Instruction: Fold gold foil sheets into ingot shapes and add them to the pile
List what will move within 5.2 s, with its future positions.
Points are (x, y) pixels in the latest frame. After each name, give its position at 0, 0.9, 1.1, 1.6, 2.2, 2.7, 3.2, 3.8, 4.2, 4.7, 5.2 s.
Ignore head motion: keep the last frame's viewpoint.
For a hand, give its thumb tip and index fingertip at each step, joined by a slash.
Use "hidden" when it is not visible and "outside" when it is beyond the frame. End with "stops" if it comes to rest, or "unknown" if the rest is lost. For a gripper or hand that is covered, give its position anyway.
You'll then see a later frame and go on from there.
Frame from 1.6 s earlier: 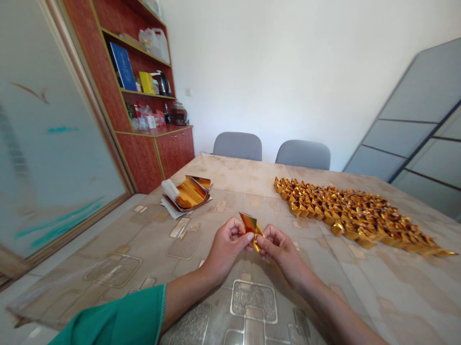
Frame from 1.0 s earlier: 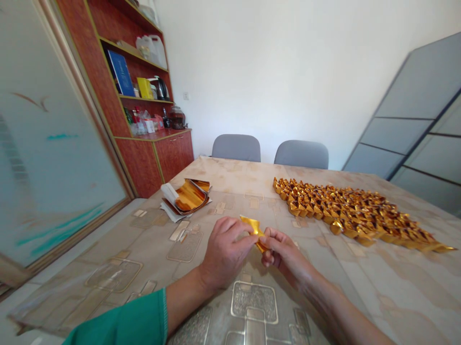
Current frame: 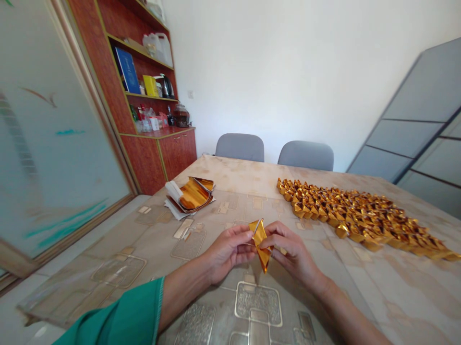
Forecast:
folded gold foil ingot: (261, 242) (258, 233) (258, 232) (260, 234) (258, 232) (257, 233) (255, 232) (258, 236) (263, 231) (261, 232) (260, 236)
left hand: (256, 233)/(254, 234) (260, 238)/(252, 239) (262, 239)/(255, 239) (263, 240)/(258, 242) (261, 237)/(252, 239) (260, 240)/(252, 238) (258, 238)/(250, 238) (261, 238)/(253, 240) (256, 229)/(253, 230) (259, 234)/(254, 236) (259, 236)/(255, 238)
right hand: (261, 249)/(257, 254) (261, 239)/(266, 250) (262, 237)/(268, 248) (262, 238)/(266, 249) (263, 237)/(264, 237) (261, 240)/(266, 244) (264, 237)/(265, 243) (262, 241)/(265, 246) (267, 235)/(271, 243) (263, 236)/(267, 243) (269, 236)/(265, 246)

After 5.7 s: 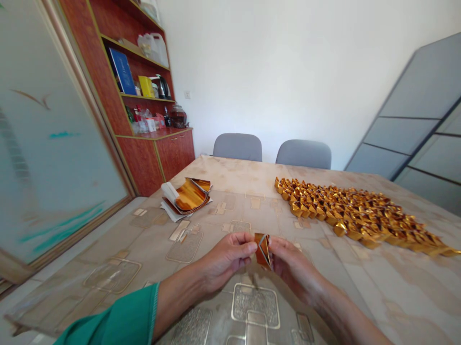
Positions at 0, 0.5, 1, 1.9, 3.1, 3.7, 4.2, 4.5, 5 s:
folded gold foil ingot: (263, 249) (264, 257) (261, 254) (255, 254) (259, 246) (258, 241) (255, 231) (256, 233) (291, 223)
left hand: (263, 247)/(259, 251) (260, 253)/(260, 257) (255, 249)/(252, 248) (262, 251)/(253, 241) (257, 244)/(255, 236) (252, 241)/(252, 234) (251, 237)/(246, 233) (253, 238)/(246, 236) (252, 239)/(248, 237)
right hand: (267, 240)/(260, 251) (270, 248)/(266, 256) (268, 245)/(266, 250) (264, 246)/(264, 253) (267, 244)/(268, 250) (266, 235)/(264, 241) (259, 244)/(255, 231) (257, 247)/(253, 241) (295, 229)/(291, 229)

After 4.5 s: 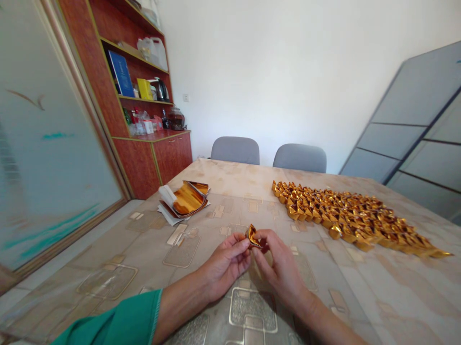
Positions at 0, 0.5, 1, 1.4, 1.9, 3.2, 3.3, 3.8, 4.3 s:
folded gold foil ingot: (254, 237) (288, 227) (323, 230) (327, 229) hidden hidden hidden hidden hidden
left hand: (251, 242)/(244, 240) (250, 243)/(246, 241) (250, 245)/(249, 243) (249, 244)/(249, 241) (216, 217)/(224, 213) (192, 206)/(194, 209) (192, 205)/(195, 207) (192, 202)/(195, 201) (191, 198)/(191, 201)
right hand: (255, 251)/(250, 244) (292, 233)/(288, 233) (324, 231)/(325, 233) (331, 230)/(332, 233) (323, 228)/(319, 227) (298, 240)/(292, 242) (298, 240)/(292, 243) (311, 239)/(305, 241) (308, 237)/(301, 239)

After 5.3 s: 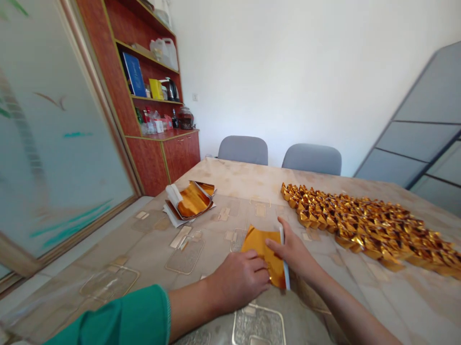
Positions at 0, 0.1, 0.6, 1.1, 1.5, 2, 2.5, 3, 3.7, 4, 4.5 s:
gold foil sheet with white back: (267, 254) (267, 252) (261, 268) (267, 285) (263, 277) (260, 269) (260, 268) (259, 270) (265, 271) (266, 271) (261, 272)
left hand: (269, 282)/(261, 282) (263, 267)/(262, 268) (250, 266)/(266, 253) (250, 295)/(262, 286) (242, 295)/(241, 299) (243, 279)/(252, 264) (244, 278)/(244, 282) (241, 280)/(243, 282) (260, 300)/(274, 296) (260, 301)/(274, 295) (236, 294)/(248, 291)
right hand: (265, 238)/(275, 216) (273, 237)/(274, 219) (282, 292)/(270, 289) (289, 289)/(278, 282) (293, 303)/(284, 302) (281, 272)/(288, 284) (282, 273)/(289, 284) (284, 271)/(288, 280) (284, 268)/(281, 264) (284, 309)/(270, 296) (288, 312)/(273, 298)

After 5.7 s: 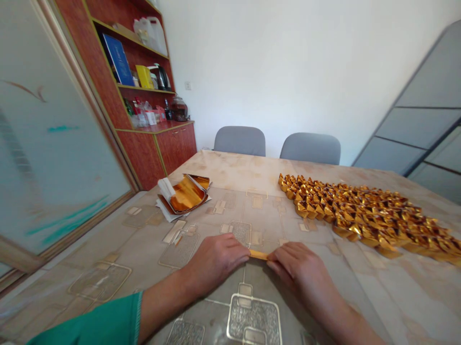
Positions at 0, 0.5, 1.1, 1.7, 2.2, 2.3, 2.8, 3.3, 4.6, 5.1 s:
gold foil sheet with white back: (259, 255) (246, 241) (258, 264) (255, 266) (254, 267) (254, 267) (254, 267) (253, 267) (260, 271) (258, 257)
left hand: (250, 257)/(245, 262) (235, 235)/(239, 238) (246, 271)/(247, 274) (245, 273)/(247, 268) (246, 266)/(244, 264) (246, 264)/(242, 262) (244, 263)/(238, 260) (240, 257)/(235, 257) (242, 294)/(260, 284) (247, 265)/(254, 262)
right hand: (270, 259)/(271, 269) (303, 227)/(304, 232) (270, 264)/(272, 272) (256, 275)/(261, 289) (255, 268)/(263, 282) (256, 268)/(262, 281) (259, 267)/(263, 278) (261, 267)/(259, 270) (272, 275)/(259, 266) (271, 286)/(258, 285)

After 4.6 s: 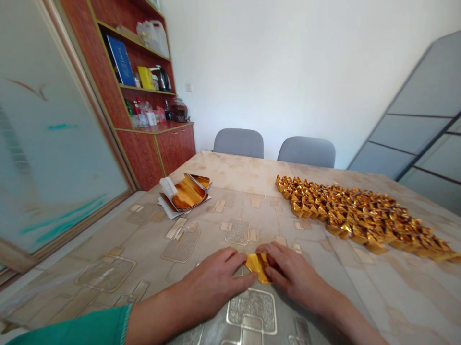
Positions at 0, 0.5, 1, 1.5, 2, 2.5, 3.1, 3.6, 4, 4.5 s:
gold foil sheet with white back: (257, 265) (255, 252) (255, 272) (255, 254) (248, 263) (245, 261) (242, 264) (241, 265) (245, 259) (244, 262)
left hand: (241, 286)/(258, 277) (246, 259)/(252, 257) (248, 255)/(257, 255) (253, 290)/(252, 289) (243, 262)/(242, 263) (235, 294)/(230, 281) (229, 285)/(224, 289) (227, 281)/(226, 280) (232, 288)/(245, 281) (215, 300)/(241, 284)
right hand: (268, 268)/(257, 261) (268, 278)/(256, 277) (264, 262)/(250, 265) (260, 264)/(252, 268) (258, 275)/(251, 268) (253, 267)/(252, 276) (248, 272)/(254, 282) (247, 270)/(252, 275) (246, 271)/(252, 270) (251, 272)/(251, 269)

